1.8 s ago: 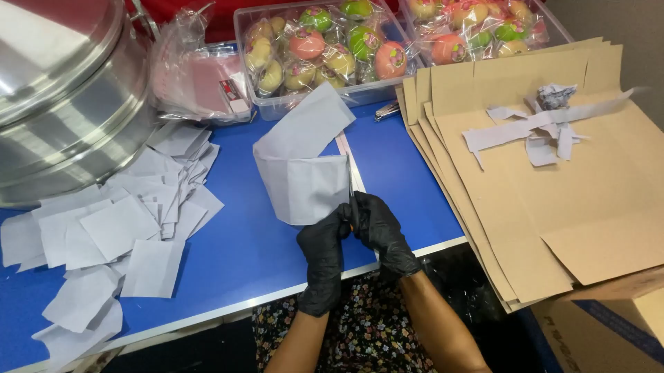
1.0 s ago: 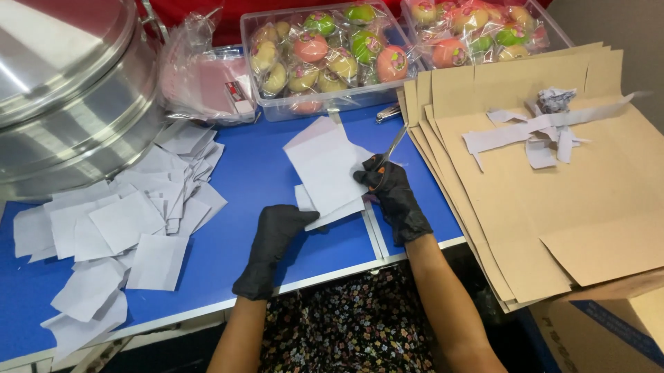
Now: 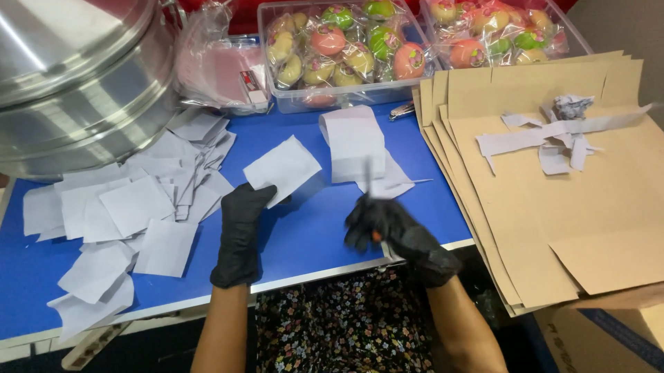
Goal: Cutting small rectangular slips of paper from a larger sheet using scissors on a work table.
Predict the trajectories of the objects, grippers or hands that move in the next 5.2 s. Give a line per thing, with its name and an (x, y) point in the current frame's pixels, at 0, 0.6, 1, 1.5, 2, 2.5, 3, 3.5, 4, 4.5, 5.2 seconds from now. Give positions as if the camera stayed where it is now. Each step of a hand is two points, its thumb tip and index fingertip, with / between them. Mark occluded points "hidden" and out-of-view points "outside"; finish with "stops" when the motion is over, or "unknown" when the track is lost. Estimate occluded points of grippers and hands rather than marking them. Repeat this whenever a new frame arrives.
scissors with orange and black handles: (369, 199) (342, 199) (339, 198) (317, 189) (318, 188) (322, 187) (324, 183) (326, 177) (397, 146) (423, 114) (461, 98)
long white paper strip: (356, 147) (356, 147) (356, 147) (356, 147) (356, 147) (356, 147) (356, 147) (356, 147) (355, 144) (365, 146) (369, 168)
white paper slip: (282, 170) (297, 168) (295, 166) (280, 153) (281, 157) (288, 161) (291, 162) (293, 164) (184, 145) (113, 166) (112, 169)
left hand: (276, 185)/(270, 186) (288, 183)/(282, 181) (293, 184)/(291, 180) (295, 170)/(296, 174) (311, 177)/(302, 170) (313, 184)/(305, 175) (314, 176)/(303, 181) (313, 178)/(304, 182) (208, 166)/(167, 168) (107, 180)/(90, 191) (327, 136)/(342, 111)
right hand: (360, 223)/(344, 225) (330, 220)/(335, 220) (329, 215)/(337, 230) (311, 190)/(319, 217) (317, 187)/(311, 202) (319, 187)/(314, 194) (309, 198)/(319, 179) (316, 186)/(319, 186) (364, 160)/(367, 159) (382, 127)/(400, 116) (407, 144)/(432, 119)

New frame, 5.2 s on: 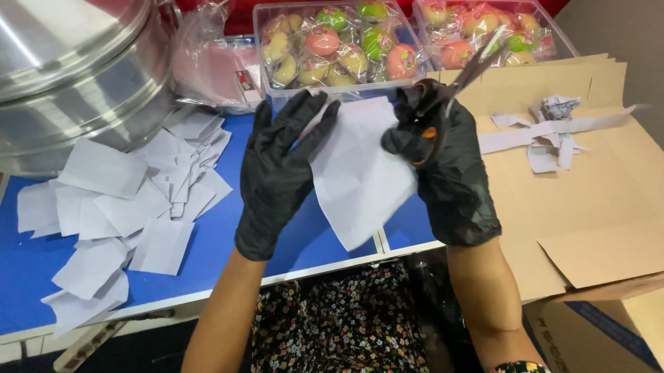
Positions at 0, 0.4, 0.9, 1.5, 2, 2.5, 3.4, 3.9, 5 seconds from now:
scissors with orange and black handles: (448, 98) (427, 109) (411, 140) (431, 91) (358, 89) (355, 107) (362, 180) (354, 180) (355, 177)
long white paper strip: (358, 166) (318, 131) (277, 85) (320, 114) (334, 140) (329, 161) stops
left hand: (316, 133)/(331, 108) (307, 169)/(310, 156) (269, 98)/(267, 99) (256, 181)/(240, 174) (283, 199)/(295, 177) (317, 215)/(331, 205) (312, 195)/(314, 189) (311, 196)/(301, 195) (327, 216)/(337, 189)
right hand: (396, 143)/(421, 119) (391, 128)/(404, 103) (381, 149)/(372, 136) (382, 88)/(410, 86) (335, 110)/(344, 93) (346, 120)/(353, 104) (359, 180)/(367, 181) (348, 187)/(358, 173) (352, 193)/(360, 174)

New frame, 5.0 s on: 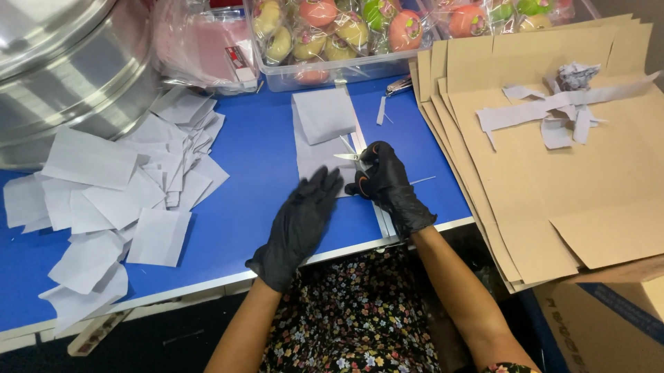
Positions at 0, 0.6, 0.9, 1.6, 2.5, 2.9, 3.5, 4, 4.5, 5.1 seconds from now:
scissors with orange and black handles: (358, 161) (328, 204) (331, 221) (335, 222) (337, 218) (357, 202) (376, 163) (377, 148) (378, 137) (356, 158)
long white paper strip: (325, 143) (312, 145) (312, 147) (318, 148) (305, 159) (306, 154) (287, 167) (290, 151) (293, 144) (262, 129)
left hand: (330, 203)/(339, 175) (312, 215)/(317, 189) (310, 212)/(315, 190) (287, 207)/(314, 191) (281, 203)/(310, 213) (291, 194)/(306, 187) (310, 190)/(301, 184) (304, 164)/(301, 174) (326, 174)/(319, 168) (297, 145)/(297, 153)
right hand: (355, 177)/(363, 157) (334, 201)/(337, 184) (335, 207)/(326, 197) (347, 202)/(342, 172) (337, 194)/(336, 156) (340, 182)/(344, 186) (336, 165)/(358, 155) (345, 144)/(369, 134) (345, 133)/(372, 124) (358, 142)/(348, 149)

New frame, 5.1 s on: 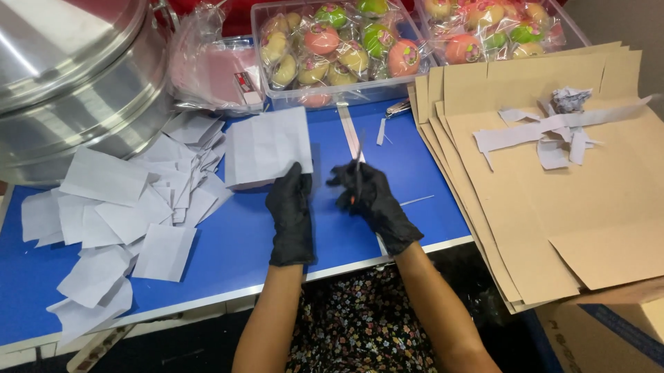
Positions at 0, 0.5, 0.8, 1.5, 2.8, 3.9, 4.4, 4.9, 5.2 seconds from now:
scissors with orange and black handles: (357, 174) (320, 189) (321, 189) (320, 188) (321, 186) (324, 185) (327, 185) (328, 183) (331, 182)
long white paper strip: (268, 147) (257, 137) (252, 138) (259, 142) (262, 141) (267, 141) (273, 141) (278, 144) (282, 146)
left hand: (301, 162)/(301, 169) (287, 147)/(285, 150) (284, 144)/(282, 145) (294, 152)/(292, 155) (301, 155)/(293, 156) (308, 157)/(298, 158) (313, 159)/(303, 161) (323, 162)/(307, 157) (335, 169)/(313, 159)
right hand: (359, 159)/(349, 165) (326, 186)/(320, 199) (327, 191)/(324, 205) (321, 194)/(321, 207) (316, 205)/(322, 207) (317, 194)/(322, 201) (324, 182)/(324, 195) (324, 184)/(319, 195) (323, 190)/(321, 195)

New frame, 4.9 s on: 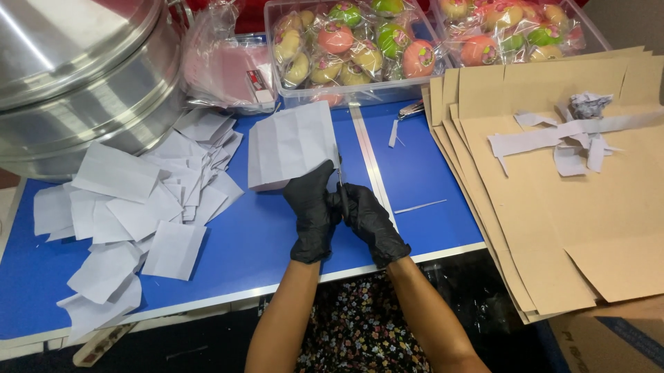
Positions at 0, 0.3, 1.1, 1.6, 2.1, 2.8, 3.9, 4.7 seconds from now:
scissors with orange and black handles: (341, 184) (344, 184) (346, 180) (347, 177) (350, 172) (353, 165) (415, 130) (401, 140)
long white paper strip: (292, 144) (296, 147) (302, 147) (303, 149) (305, 148) (308, 151) (326, 155) (367, 203)
left hand: (338, 163)/(320, 158) (349, 171)/(326, 160) (336, 163)/(330, 174) (338, 170)/(332, 178) (337, 164)/(333, 178) (336, 169)/(331, 168) (346, 185)/(338, 180) (300, 168)/(314, 155)
right hand: (337, 186)/(331, 197) (336, 192)/(333, 196) (339, 188)/(341, 188) (335, 187)/(344, 185) (348, 179)/(345, 185) (345, 179)/(354, 168) (391, 131)/(387, 135) (368, 158)/(377, 138)

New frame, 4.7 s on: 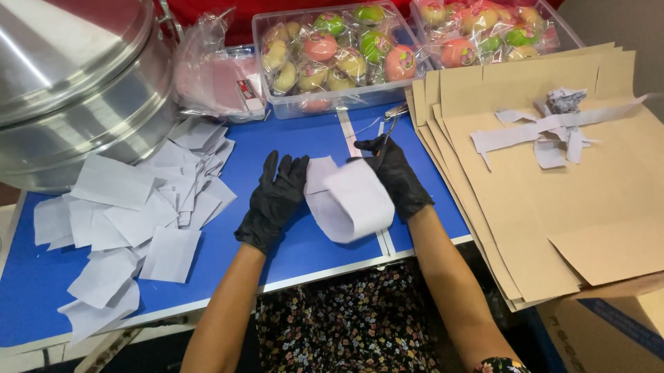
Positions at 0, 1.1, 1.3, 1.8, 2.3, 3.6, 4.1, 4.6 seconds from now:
scissors with orange and black handles: (385, 140) (372, 122) (360, 121) (353, 126) (358, 127) (322, 168) stops
long white paper strip: (351, 200) (333, 190) stops
white paper slip: (322, 173) (323, 122) (315, 139) (305, 151) (308, 146) (274, 139) stops
left hand: (289, 171)/(302, 159) (294, 140)/(280, 124) (299, 132)/(284, 120) (291, 143)/(277, 140) (295, 145)/(283, 142) (259, 141)/(251, 144) (266, 141)/(253, 142) (271, 142)/(253, 137)
right hand: (355, 159)/(363, 140) (346, 130)/(362, 119) (341, 130)/(349, 121) (325, 140)/(337, 126) (328, 141)/(343, 122) (324, 173)/(317, 176) (327, 162)/(324, 181) (327, 161)/(322, 178)

